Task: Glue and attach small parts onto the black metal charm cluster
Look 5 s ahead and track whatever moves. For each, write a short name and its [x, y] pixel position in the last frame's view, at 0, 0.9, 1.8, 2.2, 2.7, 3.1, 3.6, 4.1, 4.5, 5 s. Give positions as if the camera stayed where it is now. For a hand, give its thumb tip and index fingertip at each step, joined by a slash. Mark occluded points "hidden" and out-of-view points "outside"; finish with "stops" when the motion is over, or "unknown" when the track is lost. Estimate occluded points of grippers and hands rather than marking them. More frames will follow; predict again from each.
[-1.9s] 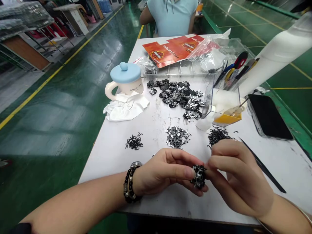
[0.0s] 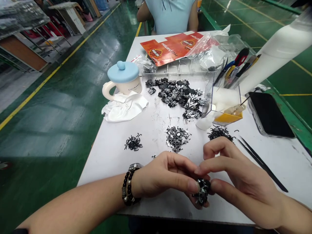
black metal charm cluster: [203, 191] [206, 196] [207, 191] [208, 193] [200, 172] [194, 159] stops
small curved black piece: [237, 131] [237, 131] [237, 131] [246, 133] [261, 135] [207, 164] [201, 161] stops
left hand: [199, 191]/[206, 179] [202, 212]/[201, 193] [201, 184]/[211, 178] [204, 189]/[212, 179] [195, 169]/[203, 163] [191, 159]/[192, 151] [193, 160]/[191, 152] stops
right hand: [211, 181]/[201, 175] [211, 192]/[200, 193] [244, 154]/[241, 150] [238, 129]/[240, 131] [267, 141]/[265, 139] [223, 167]/[223, 167] [211, 167]/[223, 174] [212, 167]/[224, 177] [211, 168]/[215, 175] [214, 166]/[211, 171]

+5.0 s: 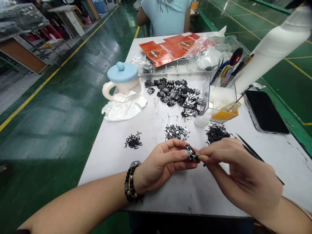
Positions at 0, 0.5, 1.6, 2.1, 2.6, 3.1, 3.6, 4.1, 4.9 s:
black metal charm cluster: [191, 153] [191, 153] [192, 155] [193, 155] [198, 165] [197, 168] [195, 171] [192, 169] [193, 164]
left hand: [190, 154]/[187, 147] [189, 152]/[187, 146] [191, 156]/[189, 148] [188, 154]/[191, 145] [194, 163]/[199, 150] [188, 175]/[212, 156] [186, 173]/[209, 167] [188, 172]/[199, 167] [195, 168]/[189, 160]
right hand: [210, 160]/[207, 163] [214, 159]/[212, 157] [208, 159]/[202, 157] [203, 163]/[201, 141] [201, 170]/[199, 159] [200, 168]/[199, 163] [198, 168]/[196, 166] [197, 168]/[195, 166] [194, 157]/[199, 166]

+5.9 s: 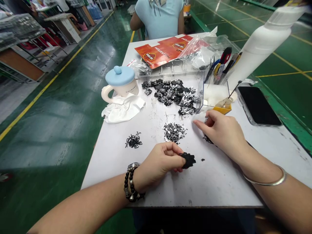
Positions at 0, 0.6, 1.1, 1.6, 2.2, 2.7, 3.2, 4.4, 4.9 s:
small white glue squeeze bottle: [199, 118] [231, 128] [227, 138] [226, 138] [234, 146] [229, 150] [201, 115] [194, 117] [194, 117]
thin black applicator stick: [232, 93] [232, 93] [232, 93] [232, 93] [232, 93] [232, 93] [232, 93] hidden [218, 147]
right hand: [195, 121]/[206, 124] [233, 119]/[232, 125] [222, 137]/[226, 144] [221, 137]/[222, 142] [235, 146]/[228, 143] [225, 153]/[222, 147] [197, 122]/[207, 117] unknown

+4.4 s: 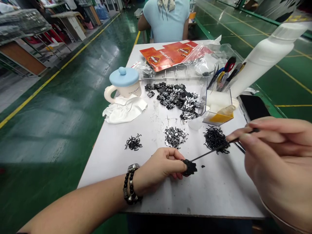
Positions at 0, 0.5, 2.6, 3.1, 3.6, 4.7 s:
thin black applicator stick: hidden [222, 157] hidden hidden [227, 155] [216, 150]

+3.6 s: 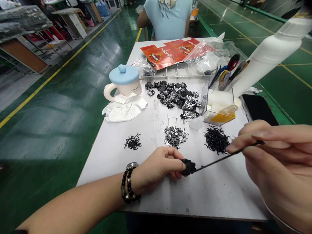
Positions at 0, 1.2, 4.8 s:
thin black applicator stick: [228, 156] [217, 150] [242, 106]
right hand: [237, 148]/[254, 135] [229, 144]/[244, 135] unknown

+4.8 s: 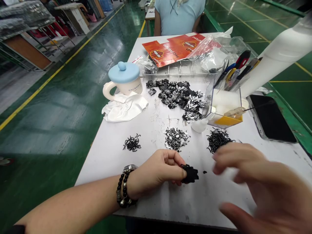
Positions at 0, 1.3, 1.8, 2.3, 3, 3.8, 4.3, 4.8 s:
small white glue squeeze bottle: [200, 124] [200, 124] [200, 124] [200, 124] [200, 129] [207, 123] [270, 122] hidden
black and silver metal charm: hidden hidden hidden hidden [179, 125] [180, 142] [196, 158] [198, 164]
left hand: [187, 178]/[184, 170] [188, 179]/[184, 168] [223, 226]/[213, 187] [191, 119]/[188, 115] [183, 127]/[183, 122] [187, 150]/[182, 136] [198, 169]/[195, 150] [202, 173]/[198, 157]

